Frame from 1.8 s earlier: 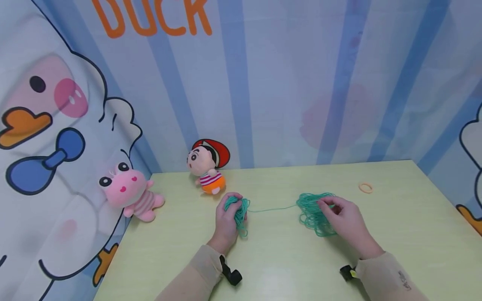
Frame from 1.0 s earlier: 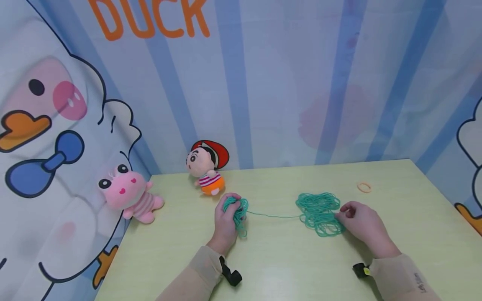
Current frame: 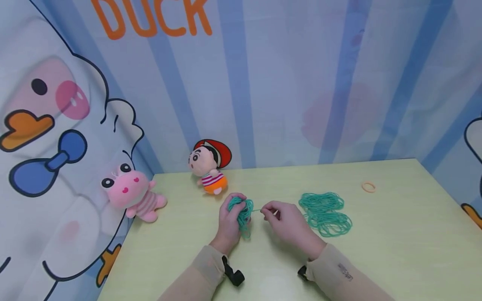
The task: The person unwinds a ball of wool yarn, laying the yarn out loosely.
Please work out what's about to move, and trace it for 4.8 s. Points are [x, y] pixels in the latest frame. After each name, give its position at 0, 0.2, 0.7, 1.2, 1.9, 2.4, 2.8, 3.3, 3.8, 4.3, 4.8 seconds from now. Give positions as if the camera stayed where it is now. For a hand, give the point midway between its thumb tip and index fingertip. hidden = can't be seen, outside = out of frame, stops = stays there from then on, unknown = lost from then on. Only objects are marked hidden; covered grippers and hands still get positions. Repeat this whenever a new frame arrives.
right hand: [260, 207] [275, 203] [322, 200] [339, 211] [271, 208] [264, 209] [300, 201] [335, 202] [337, 208] [317, 219] [311, 206]

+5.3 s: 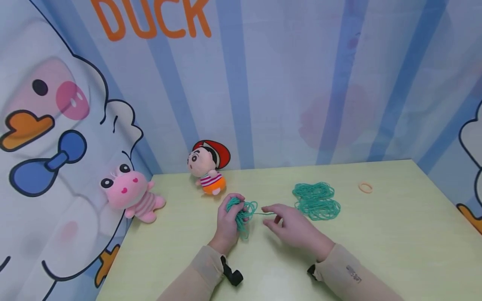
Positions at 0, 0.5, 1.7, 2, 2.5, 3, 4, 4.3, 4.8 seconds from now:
right hand: [263, 209] [261, 210] [330, 210] [312, 206] [255, 211] [271, 207] [329, 208] [326, 207] [259, 207]

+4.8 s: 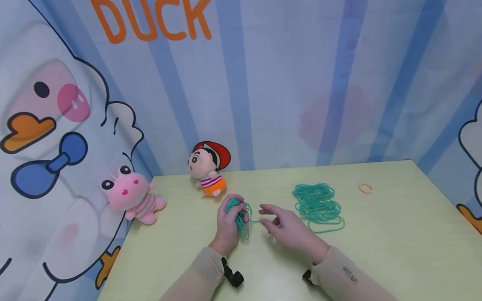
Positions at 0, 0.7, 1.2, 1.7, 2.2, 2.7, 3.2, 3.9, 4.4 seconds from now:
right hand: [260, 209] [270, 207] [317, 199] [336, 207] [295, 207] [251, 216] [281, 206] [327, 202] [330, 212]

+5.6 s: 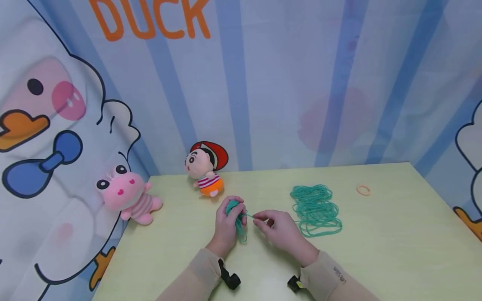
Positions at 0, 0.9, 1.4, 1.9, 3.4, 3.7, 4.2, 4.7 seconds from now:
right hand: [252, 213] [290, 205] [322, 203] [330, 214] [282, 209] [309, 205] [332, 214] [291, 214]

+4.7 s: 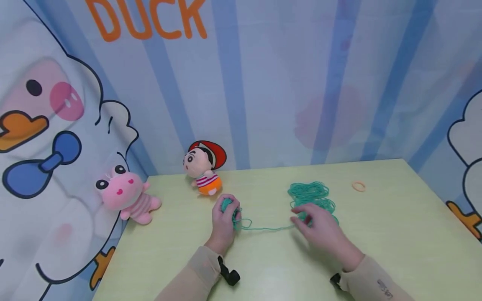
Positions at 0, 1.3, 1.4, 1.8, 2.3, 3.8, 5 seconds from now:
right hand: [288, 211] [309, 198] [315, 198] [331, 207] [310, 207] [313, 202] [288, 207]

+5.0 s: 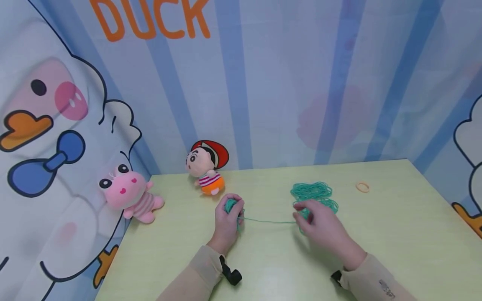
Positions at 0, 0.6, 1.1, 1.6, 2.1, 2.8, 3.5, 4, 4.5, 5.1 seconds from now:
right hand: [291, 207] [252, 216] [293, 205] [326, 205] [329, 216] [311, 221] [297, 202] [248, 212] [281, 205] [320, 205]

